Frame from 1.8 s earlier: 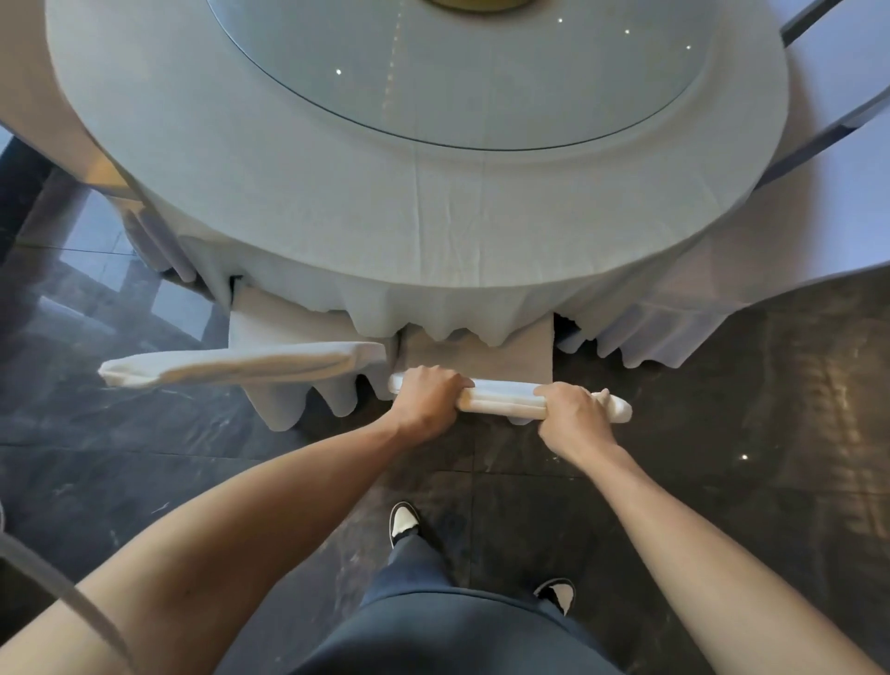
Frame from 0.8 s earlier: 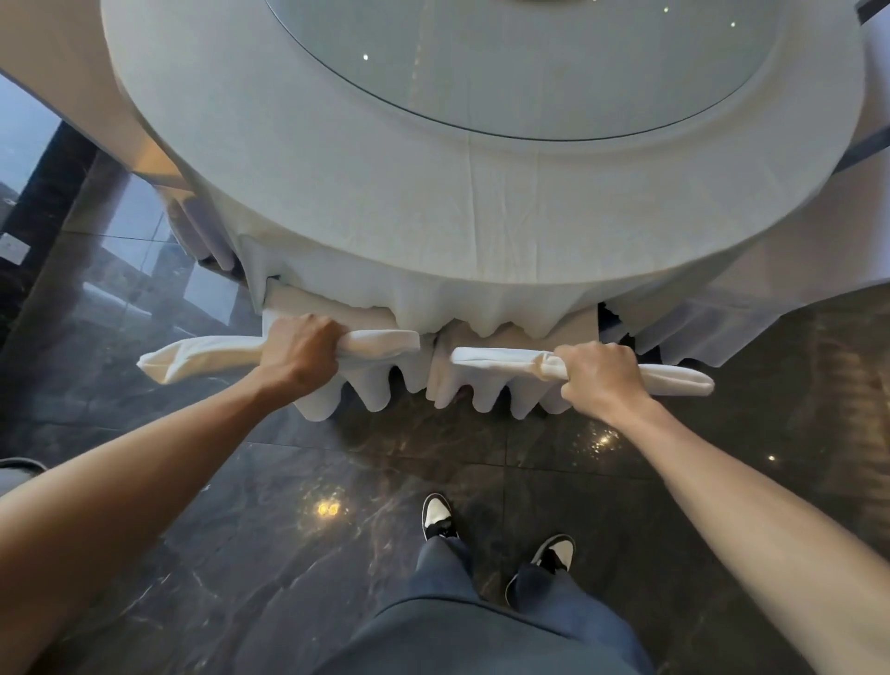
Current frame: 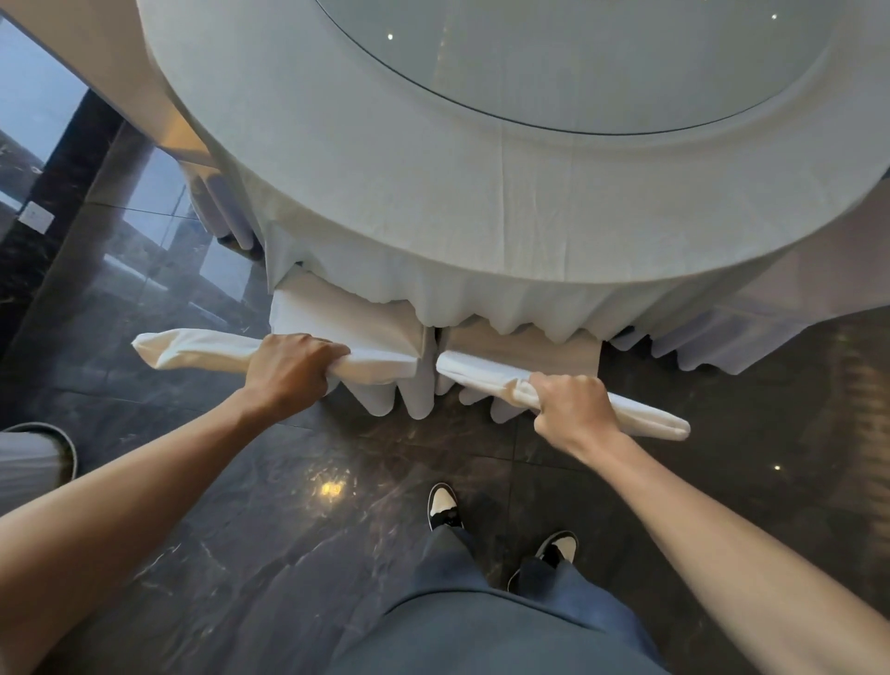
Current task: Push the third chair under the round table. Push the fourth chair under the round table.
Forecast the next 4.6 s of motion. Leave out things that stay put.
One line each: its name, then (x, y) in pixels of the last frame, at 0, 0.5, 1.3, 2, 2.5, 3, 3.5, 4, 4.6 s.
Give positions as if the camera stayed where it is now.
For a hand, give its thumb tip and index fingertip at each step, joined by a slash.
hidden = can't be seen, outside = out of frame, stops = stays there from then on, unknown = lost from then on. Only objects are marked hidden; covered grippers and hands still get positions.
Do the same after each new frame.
white-covered banquet chair: (313, 352) (301, 357) (316, 359) (261, 347) (261, 347) hidden hidden hidden hidden
white-covered banquet chair: (542, 383) (535, 388) (539, 390) outside stops
white-covered banquet chair: (814, 292) (814, 292) (814, 292) (814, 292) (814, 292) (814, 292) outside outside outside
left hand: (322, 369)/(341, 355) (325, 382)/(338, 370) (380, 380)/(377, 387) (721, 357)/(711, 326) outside outside outside outside outside
right hand: (544, 404)/(536, 387) (570, 431)/(556, 413) (513, 406)/(505, 392) (835, 387)/(810, 361) outside outside outside outside outside

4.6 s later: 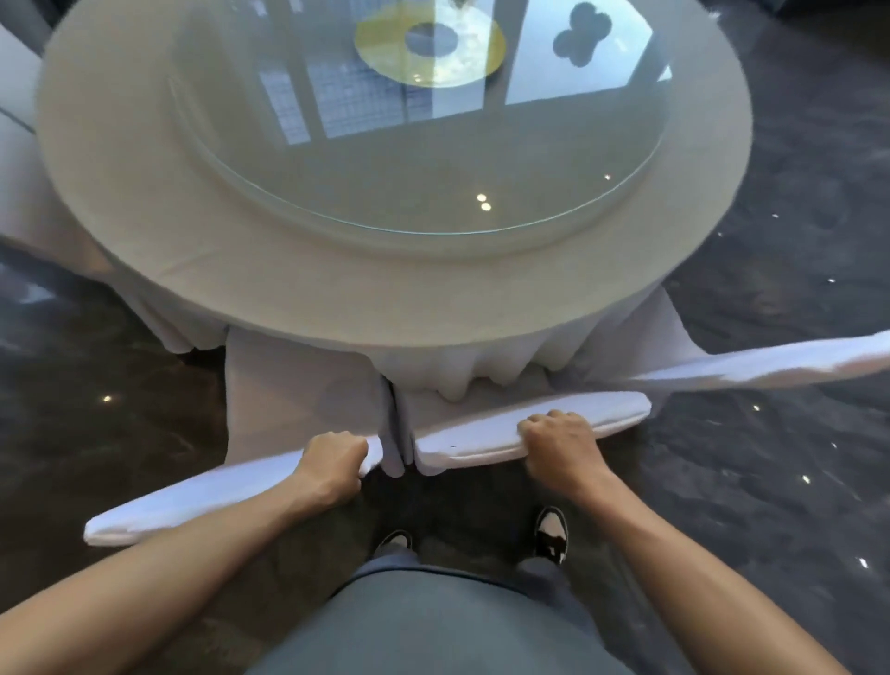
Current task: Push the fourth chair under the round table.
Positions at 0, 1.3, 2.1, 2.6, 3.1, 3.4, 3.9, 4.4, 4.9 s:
white-covered banquet chair: (271, 459) (379, 447) (379, 447) (379, 447) (328, 455) (319, 459) (315, 480) (286, 475) (272, 478)
left hand: (356, 469)/(355, 463) (576, 424)/(581, 390) (559, 435)/(565, 422) (562, 436)/(563, 426) (353, 490)/(351, 450) (334, 484)/(342, 465) (331, 501)/(340, 496) (350, 483)/(353, 466) (336, 490)/(337, 481)
right hand: (540, 451)/(532, 443) (765, 383)/(759, 379) (741, 385)/(742, 385) (734, 387)/(733, 385) (580, 425)/(560, 397) (583, 426)/(558, 401) (583, 428)/(565, 401) (491, 447)/(481, 439) (484, 447)/(477, 444)

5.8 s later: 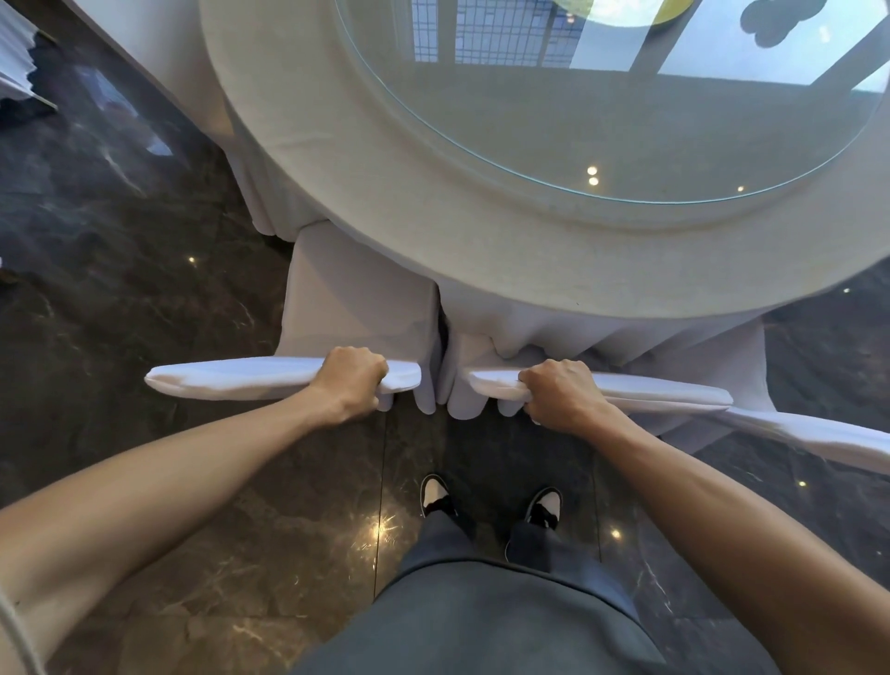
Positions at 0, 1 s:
left hand: (364, 395)/(362, 393) (392, 397)/(397, 393)

